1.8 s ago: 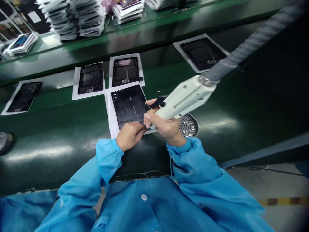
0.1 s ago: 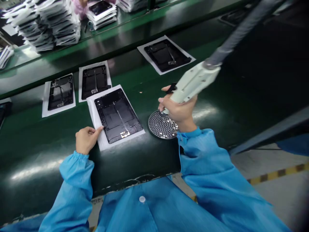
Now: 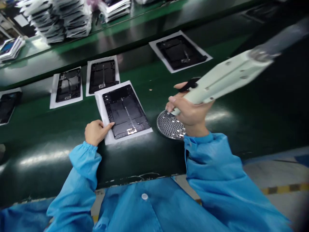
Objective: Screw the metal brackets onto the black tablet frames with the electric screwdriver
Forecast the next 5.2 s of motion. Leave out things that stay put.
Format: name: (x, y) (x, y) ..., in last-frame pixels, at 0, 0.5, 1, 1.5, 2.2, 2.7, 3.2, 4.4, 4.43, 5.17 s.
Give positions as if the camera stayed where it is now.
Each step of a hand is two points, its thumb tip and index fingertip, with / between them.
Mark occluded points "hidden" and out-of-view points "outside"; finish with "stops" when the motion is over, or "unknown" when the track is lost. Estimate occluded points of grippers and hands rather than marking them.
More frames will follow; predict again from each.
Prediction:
white electric screwdriver: (222, 79) (142, 108) (142, 113) (133, 118) (165, 101) (142, 112) (133, 110) (197, 79) (203, 77) (222, 74)
black tablet frame on white sheet: (126, 111) (120, 114) (118, 116) (118, 115) (114, 106) (123, 55) (115, 63) stops
black tablet frame on white sheet: (102, 75) (102, 75) (102, 75) (102, 75) (102, 75) (102, 75) (79, 76) (124, 116) (124, 119) (118, 114)
left hand: (112, 123)/(103, 130) (114, 124)/(106, 131) (115, 124)/(109, 130) (115, 123)/(108, 129) (101, 113)/(97, 114) (103, 76)/(101, 71) (68, 103)/(76, 99) (116, 141)/(122, 136) (118, 143)/(124, 138) (175, 139)/(189, 110)
right hand: (165, 97)/(172, 90) (120, 123)/(121, 116) (119, 128)/(122, 119) (113, 138)/(119, 128) (136, 118)/(138, 102) (128, 119)/(126, 114) (128, 120)/(128, 115) (171, 91)/(172, 91) (175, 89)/(176, 87) (198, 84)/(205, 77)

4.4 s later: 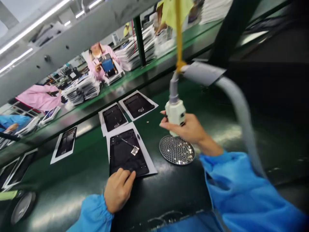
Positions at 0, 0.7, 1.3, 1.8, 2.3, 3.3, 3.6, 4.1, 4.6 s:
white electric screwdriver: (175, 115) (197, 106) (194, 106) (192, 109) (188, 113) (178, 123) (180, 121) (194, 116) (182, 118)
round perforated metal screw tray: (177, 149) (181, 148) (174, 136) (168, 134) (181, 158) stops
left hand: (129, 179)/(134, 173) (189, 168)/(188, 136) (186, 149)/(173, 125) (181, 136)/(160, 123) (163, 169)/(161, 169) (140, 184)/(147, 181) (150, 177)/(152, 175) (182, 158)/(178, 160) (140, 157)/(133, 156)
right hand: (160, 126)/(162, 122) (183, 115)/(186, 109) (177, 114)/(185, 111) (176, 116)/(179, 111) unknown

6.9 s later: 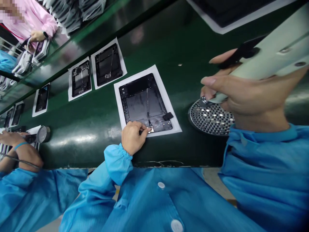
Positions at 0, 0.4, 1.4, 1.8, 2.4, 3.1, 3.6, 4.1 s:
white electric screwdriver: (270, 58) (274, 57) (179, 85) (184, 85) (185, 90) outside (269, 51) (272, 51)
black tablet frame on white sheet: (144, 106) (144, 106) (137, 94) (137, 95) (135, 94) (147, 92) stops
black tablet frame on white sheet: (108, 64) (108, 64) (108, 64) (108, 64) (108, 64) (86, 73) (82, 70) (80, 91)
small metal bracket with flex cable: (150, 129) (147, 130) (153, 115) (153, 116) (151, 117) (152, 114) stops
left hand: (148, 129)/(145, 131) (146, 134)/(147, 132) (152, 121)/(154, 117) (152, 122)/(156, 116) (150, 123)/(157, 119) (99, 92)/(101, 90) (88, 86)/(88, 88) (81, 111)/(84, 110)
right hand: (195, 75)/(216, 72) (194, 78)/(213, 70) (145, 104)/(148, 95) (145, 105)/(150, 94) (145, 108)/(149, 104) (213, 72)/(233, 58) (197, 78)/(205, 67) (196, 80)/(207, 70)

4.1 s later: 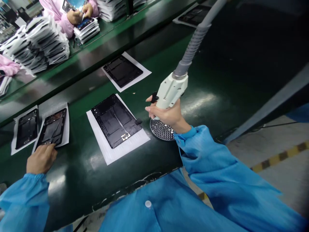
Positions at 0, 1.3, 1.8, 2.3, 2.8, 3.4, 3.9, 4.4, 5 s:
white electric screwdriver: (170, 92) (179, 85) (187, 80) (179, 87) (177, 90) (158, 96) (130, 117) (147, 102) (138, 114)
black tablet frame on white sheet: (116, 121) (116, 121) (116, 121) (115, 121) (115, 121) (113, 124) (112, 125) (105, 128) (51, 109)
black tablet frame on white sheet: (52, 130) (60, 149) (60, 149) (56, 170) (55, 176) stops
small metal bracket with flex cable: (126, 136) (126, 136) (126, 136) (126, 136) (126, 136) (126, 136) (121, 140) (116, 144) hidden
left hand: (55, 149)/(59, 147) (160, 121)/(161, 122) (112, 135)/(110, 130) (73, 154)/(70, 146) (97, 140)/(95, 139) (110, 136)/(102, 147) (113, 137)/(105, 146) (100, 137)/(98, 142) (37, 117)/(22, 114)
right hand: (144, 108)/(148, 102) (153, 101)/(153, 92) (152, 101)/(156, 94) (149, 105)/(153, 98) (148, 106)/(152, 100) (128, 119)/(130, 111) (113, 135)/(114, 128) (122, 124)/(124, 116) (122, 124)/(123, 119)

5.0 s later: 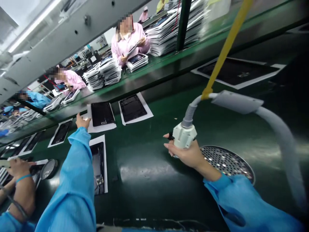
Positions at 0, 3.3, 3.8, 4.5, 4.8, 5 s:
white electric screwdriver: (183, 137) hidden (202, 130) (290, 122) (264, 125) (251, 123)
black tablet frame on white sheet: (234, 71) (207, 68) (170, 104) (160, 137) stops
left hand: (91, 118)/(84, 113) (197, 87)/(196, 89) (153, 123)/(154, 124) (155, 165)/(157, 166) (161, 165)/(162, 166) (161, 166)/(162, 166)

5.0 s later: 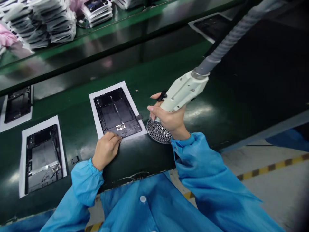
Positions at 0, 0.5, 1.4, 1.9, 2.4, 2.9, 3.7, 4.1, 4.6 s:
white electric screwdriver: (183, 92) (179, 92) (184, 90) (169, 92) (139, 110) (135, 119) (182, 93) (178, 94) (183, 92)
small metal bracket with flex cable: (121, 127) (121, 127) (124, 129) (125, 134) stops
right hand: (147, 107)/(152, 99) (143, 107)/(149, 100) (139, 110)/(145, 99) (125, 119)/(129, 108) (115, 126)/(118, 119) (113, 131)/(115, 125) (143, 110)/(149, 101) (141, 111)/(148, 104) (144, 109)/(151, 102)

